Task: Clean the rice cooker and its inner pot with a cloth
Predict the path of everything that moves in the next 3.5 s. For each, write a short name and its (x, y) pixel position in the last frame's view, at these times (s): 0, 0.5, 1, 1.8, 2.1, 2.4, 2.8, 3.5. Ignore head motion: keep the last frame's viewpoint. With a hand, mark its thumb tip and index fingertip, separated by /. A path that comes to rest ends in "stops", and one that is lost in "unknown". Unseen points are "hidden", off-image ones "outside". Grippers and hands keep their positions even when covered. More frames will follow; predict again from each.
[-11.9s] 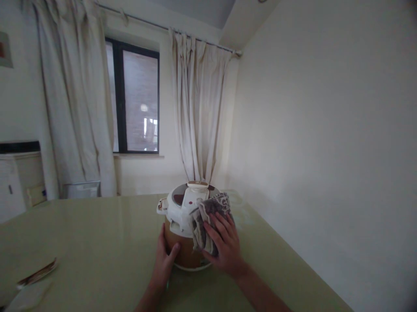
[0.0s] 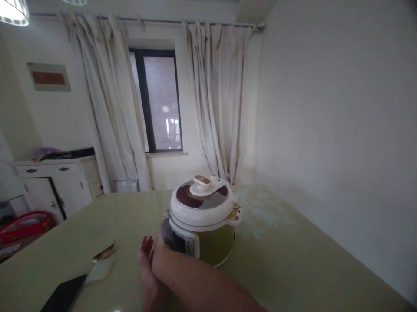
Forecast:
gray patterned cloth: hidden (199, 239) (182, 225) (183, 222) (197, 230) (201, 249) (183, 223) (187, 211)
left hand: (139, 248)/(148, 238) (162, 240)/(169, 231) (151, 245)/(162, 234) unknown

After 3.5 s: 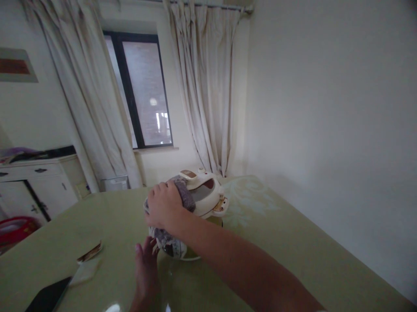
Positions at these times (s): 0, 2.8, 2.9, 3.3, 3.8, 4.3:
gray patterned cloth: (173, 206) hidden hidden hidden (183, 252) (196, 212)
left hand: (137, 242)/(154, 236) (196, 263)/(186, 246) (196, 270)/(193, 256) (165, 275)/(159, 275) (146, 250)/(148, 239) (164, 243)/(166, 230)

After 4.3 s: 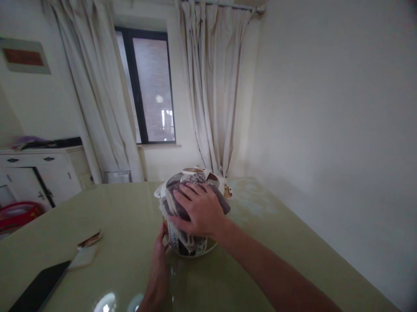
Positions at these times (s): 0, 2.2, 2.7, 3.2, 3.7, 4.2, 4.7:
gray patterned cloth: (192, 208) (227, 217) (192, 235) (183, 245) (187, 215) (181, 227) (176, 237)
left hand: (160, 236)/(163, 225) (190, 245)/(167, 227) unknown
right hand: (171, 222)/(174, 195) (231, 198)/(213, 199) (183, 246)/(186, 219) (167, 272)/(162, 263) (170, 226)/(168, 197) unknown

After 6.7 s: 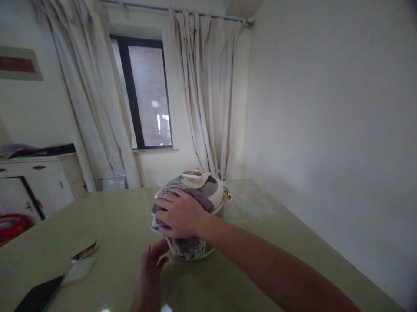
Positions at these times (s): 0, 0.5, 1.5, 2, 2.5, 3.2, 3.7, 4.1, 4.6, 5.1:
gray patterned cloth: (181, 213) (220, 191) (184, 221) (222, 227) (218, 235) (173, 198) (175, 198) (183, 212) (196, 233) (216, 199)
left hand: (152, 244)/(163, 245) (153, 243)/(168, 241) (156, 245)/(164, 248) (158, 245)/(168, 241) (160, 244)/(169, 242) (159, 246)/(167, 243) (151, 244)/(161, 245) unknown
right hand: (158, 229)/(158, 216) (210, 175)/(209, 178) (167, 243)/(161, 219) (227, 213)/(222, 203) (222, 227)/(227, 210) (152, 203)/(158, 193) (148, 220)/(153, 214) unknown

